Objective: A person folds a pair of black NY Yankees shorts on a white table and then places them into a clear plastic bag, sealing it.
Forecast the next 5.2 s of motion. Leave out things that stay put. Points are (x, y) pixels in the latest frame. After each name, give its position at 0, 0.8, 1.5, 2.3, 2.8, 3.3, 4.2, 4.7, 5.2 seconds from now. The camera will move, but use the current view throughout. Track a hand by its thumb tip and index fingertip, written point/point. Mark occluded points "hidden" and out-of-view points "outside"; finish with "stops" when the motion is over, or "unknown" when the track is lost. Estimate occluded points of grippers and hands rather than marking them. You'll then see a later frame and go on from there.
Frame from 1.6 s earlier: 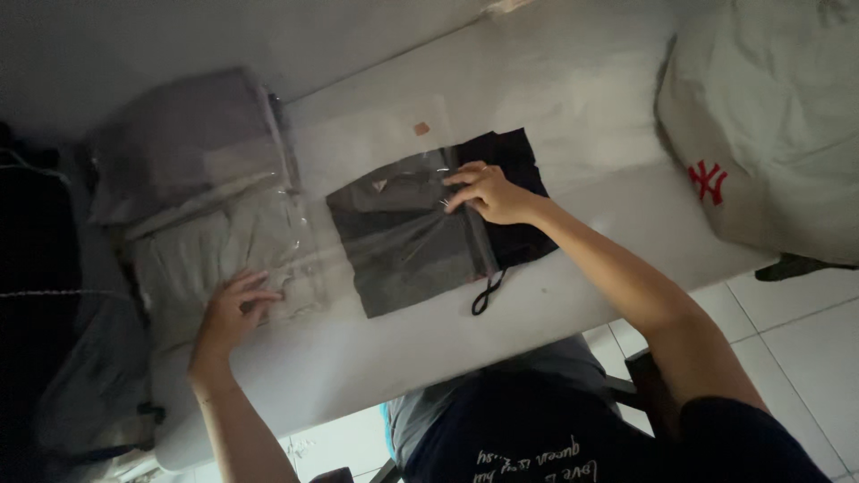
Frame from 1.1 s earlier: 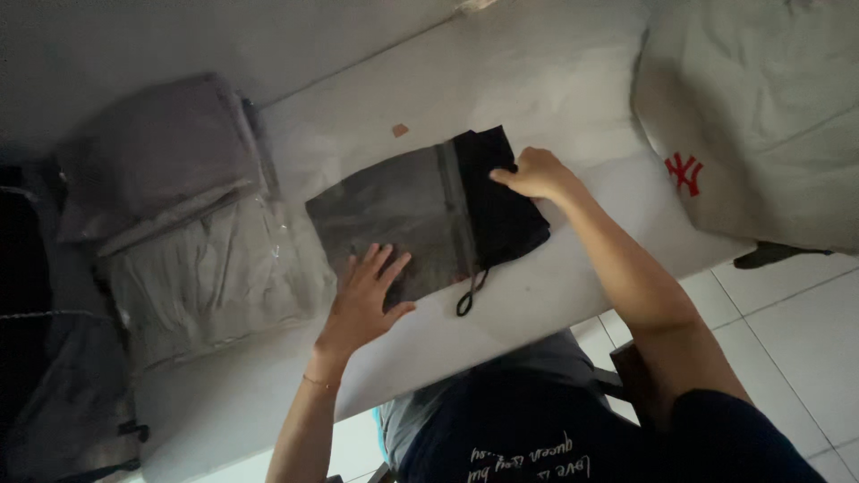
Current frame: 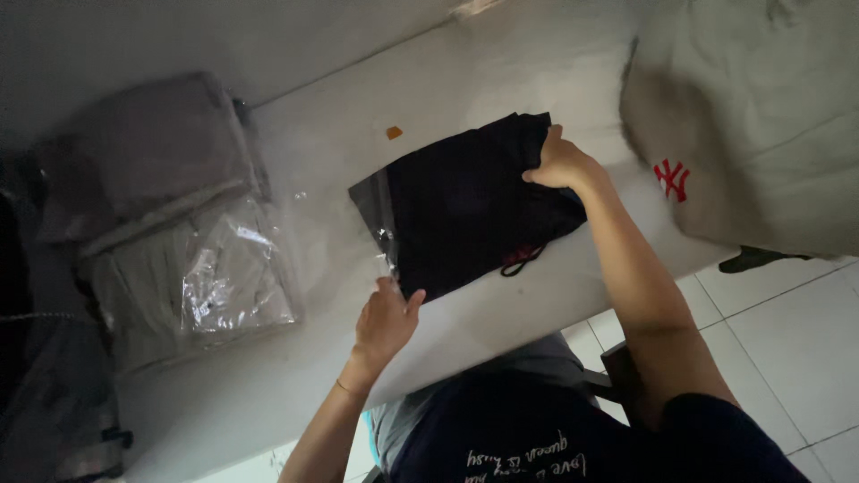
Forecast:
black folded shorts: (467, 205) (459, 191) (462, 169) (439, 257) (408, 231) (410, 198) (381, 244) (398, 240) (406, 227)
clear plastic bag: (302, 248) (354, 246) (353, 234) (324, 227) (334, 227) (340, 210) (366, 234) (381, 239) (397, 251)
left hand: (423, 293)/(388, 283) (512, 268)/(493, 228) (439, 250)/(430, 256) (344, 239)/(344, 236) (437, 269)/(431, 268) (464, 282)/(459, 282) (461, 238)/(453, 229) (412, 293)/(337, 283) (433, 332)/(418, 323)
right hand: (516, 184)/(555, 133) (443, 210)/(462, 189) (481, 167)/(478, 128) (434, 260)/(417, 255) (405, 233)/(405, 190) (422, 198)/(436, 184) (409, 220)/(401, 184) (387, 217)/(381, 182) (404, 211)/(383, 180)

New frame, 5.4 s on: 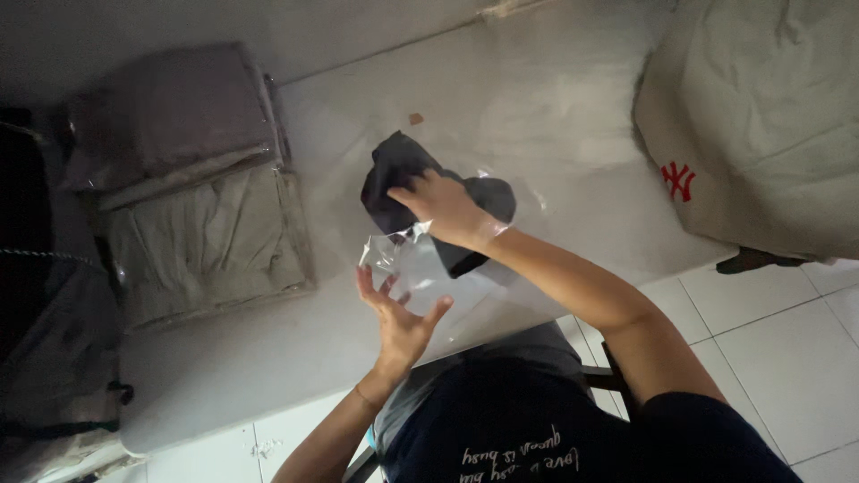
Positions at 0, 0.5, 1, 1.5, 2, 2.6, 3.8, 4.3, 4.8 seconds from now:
black folded shorts: (432, 204) (417, 217) (437, 207) (437, 207) (437, 213) (448, 212) (443, 215) (445, 214) (425, 200)
clear plastic bag: (436, 228) (425, 237) (436, 226) (444, 226) (448, 230) (454, 230) (453, 231) (456, 228) (442, 222)
left hand: (448, 300)/(368, 267) (413, 311)/(389, 271) (451, 325)/(457, 290) (466, 317)/(464, 314) (340, 253)/(353, 255) (339, 246)/(348, 242) (385, 267)/(339, 253) (523, 351)/(502, 294) (513, 355)/(498, 301)
right hand: (418, 210)/(391, 194) (400, 219)/(399, 184) (424, 187)/(417, 167) (418, 231)/(403, 216) (371, 225)/(343, 215) (372, 252)/(378, 227) (449, 259)/(446, 218) (482, 272)/(456, 248) (450, 264)/(427, 237)

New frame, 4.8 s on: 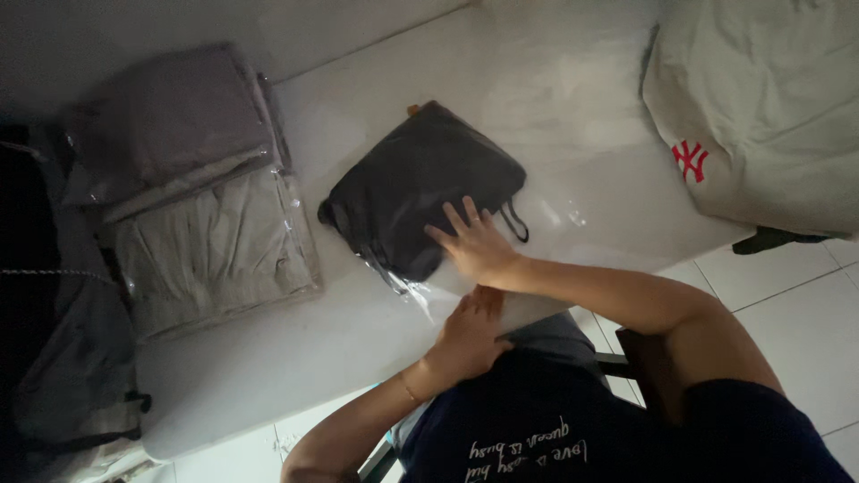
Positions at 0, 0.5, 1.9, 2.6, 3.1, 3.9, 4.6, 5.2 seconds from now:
black folded shorts: (424, 192) (442, 194) (455, 200) (453, 196) (452, 196) (448, 196) (447, 209) (446, 202)
clear plastic bag: (443, 215) (453, 215) (467, 219) (465, 217) (468, 217) (462, 218) (467, 232) (464, 225)
left hand: (520, 347)/(503, 292) (467, 251)/(475, 246) (516, 254)/(515, 263) (520, 257)/(517, 267) (433, 214)/(425, 200) (347, 201)/(332, 200) (360, 211)/(326, 208) (367, 197)/(340, 203)
right hand: (453, 256)/(428, 230) (452, 213)/(475, 176) (382, 234)/(364, 219) (382, 228)/(371, 225) (375, 226)/(367, 212) (390, 236)/(371, 211) (462, 212)/(470, 172) (464, 236)/(461, 196)

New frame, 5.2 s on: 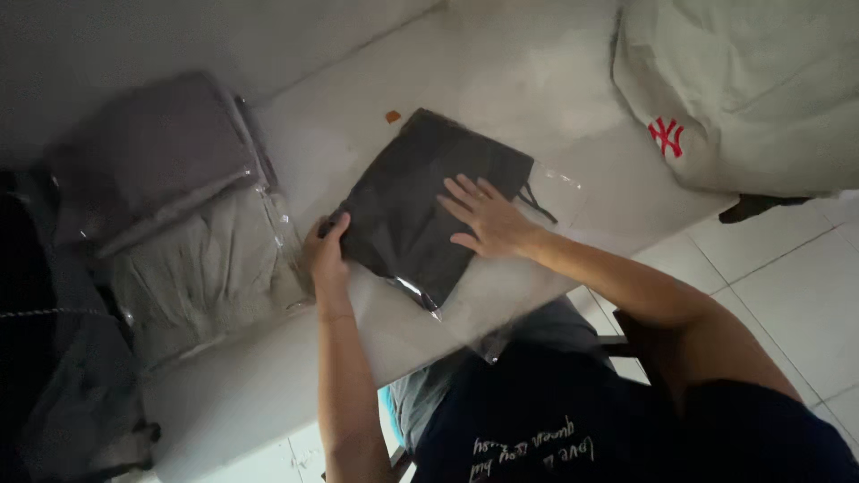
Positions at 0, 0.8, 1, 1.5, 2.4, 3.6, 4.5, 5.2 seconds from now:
black folded shorts: (429, 205) (428, 210) (427, 209) (429, 201) (439, 230) (454, 244) (441, 227) (443, 226)
clear plastic bag: (450, 225) (449, 227) (447, 226) (452, 219) (436, 225) (445, 228) (432, 208) (434, 206)
left hand: (351, 208)/(326, 217) (389, 213)/(334, 196) (461, 243)/(442, 203) (443, 321)/(459, 291) (337, 283)/(354, 279) (359, 210)/(354, 216) (382, 314)/(381, 316) (378, 323)/(361, 307)
right hand: (450, 237)/(443, 197) (470, 267)/(442, 219) (468, 255)/(446, 225) (529, 264)/(508, 243) (521, 173)/(512, 170) (468, 152)/(486, 145) (478, 129)/(488, 133) (481, 130)/(487, 134)

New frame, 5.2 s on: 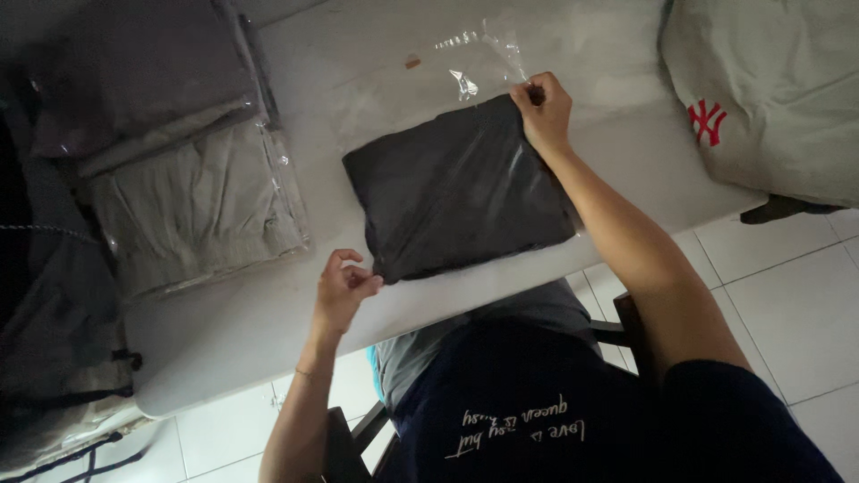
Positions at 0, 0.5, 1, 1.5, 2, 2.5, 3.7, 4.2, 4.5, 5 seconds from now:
left hand: (380, 281)/(364, 262) (392, 241)/(372, 261) (398, 257)/(382, 248) (396, 254)/(386, 238) (379, 243)/(389, 253) (371, 242)/(380, 262) (358, 138)/(347, 150) (350, 146)/(346, 150) (349, 144)/(304, 133) (416, 172)/(392, 145)
right hand: (516, 86)/(522, 91) (518, 86)/(523, 90) (510, 90)/(517, 90) (512, 92)/(518, 91) (491, 102)/(518, 71) (380, 293)/(378, 287) (487, 88)/(497, 90) (495, 86)/(505, 84) (497, 81)/(516, 54) (454, 139)/(463, 108)

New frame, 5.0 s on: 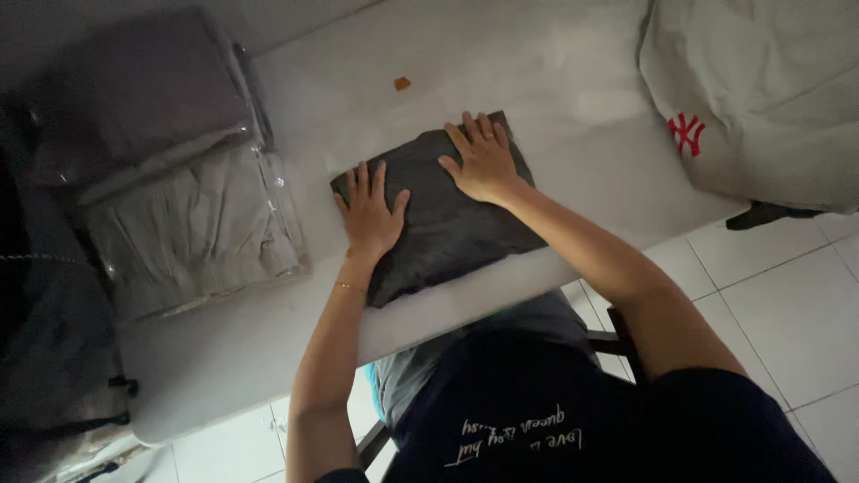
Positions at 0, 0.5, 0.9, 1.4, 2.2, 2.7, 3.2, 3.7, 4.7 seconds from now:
black folded shorts: (440, 208) (442, 207) (406, 102) (423, 163) (423, 163) (423, 163) (423, 163) (423, 163) (420, 146)
clear plastic bag: (435, 190) (437, 189) (405, 80) (428, 186) (425, 176) (425, 167) (425, 165) (427, 168) (422, 149)
left hand: (404, 188)/(381, 163) (343, 150)/(324, 163) (267, 171)/(292, 165) (374, 280)/(381, 273) (350, 250)/(360, 244) (342, 216)/(353, 225) (354, 215)/(341, 218) (346, 222)/(355, 212) (343, 216)/(339, 200)
right hand: (440, 155)/(448, 125) (476, 104)/(498, 99) (525, 59)/(541, 69) (535, 198)/(524, 196) (533, 165)/(529, 169) (522, 138)/(521, 153) (512, 146)/(527, 139) (513, 142)/(517, 138) (521, 143)/(518, 140)

